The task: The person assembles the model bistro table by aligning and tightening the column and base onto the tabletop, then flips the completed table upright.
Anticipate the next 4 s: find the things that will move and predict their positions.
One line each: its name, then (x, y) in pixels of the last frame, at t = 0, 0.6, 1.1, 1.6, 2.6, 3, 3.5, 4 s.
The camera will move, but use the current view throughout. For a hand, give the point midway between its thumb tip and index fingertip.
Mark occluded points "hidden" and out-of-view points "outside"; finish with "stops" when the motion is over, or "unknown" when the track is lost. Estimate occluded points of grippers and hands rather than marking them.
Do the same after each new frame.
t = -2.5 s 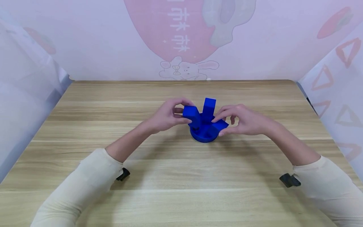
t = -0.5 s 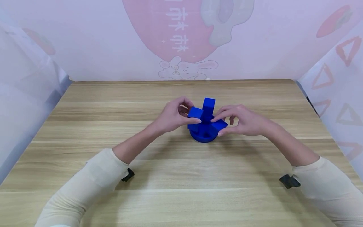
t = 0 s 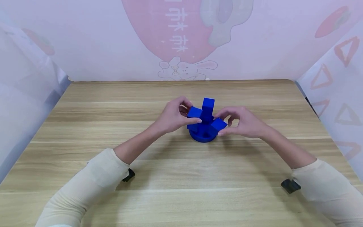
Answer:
left hand: (189, 114) (193, 115) (195, 118) (194, 118) (193, 122) (190, 117) (187, 116) (188, 113)

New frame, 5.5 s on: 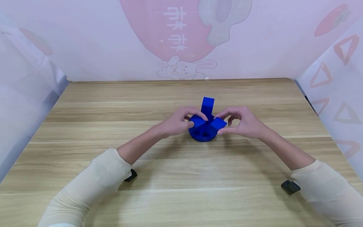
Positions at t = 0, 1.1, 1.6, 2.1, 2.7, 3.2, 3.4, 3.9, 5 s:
blue threaded square leg: (197, 124) (193, 124) (193, 122) (192, 120) (191, 121) (189, 123) stops
left hand: (193, 121) (188, 122) (186, 120) (185, 118) (185, 120) (183, 122) (182, 122) stops

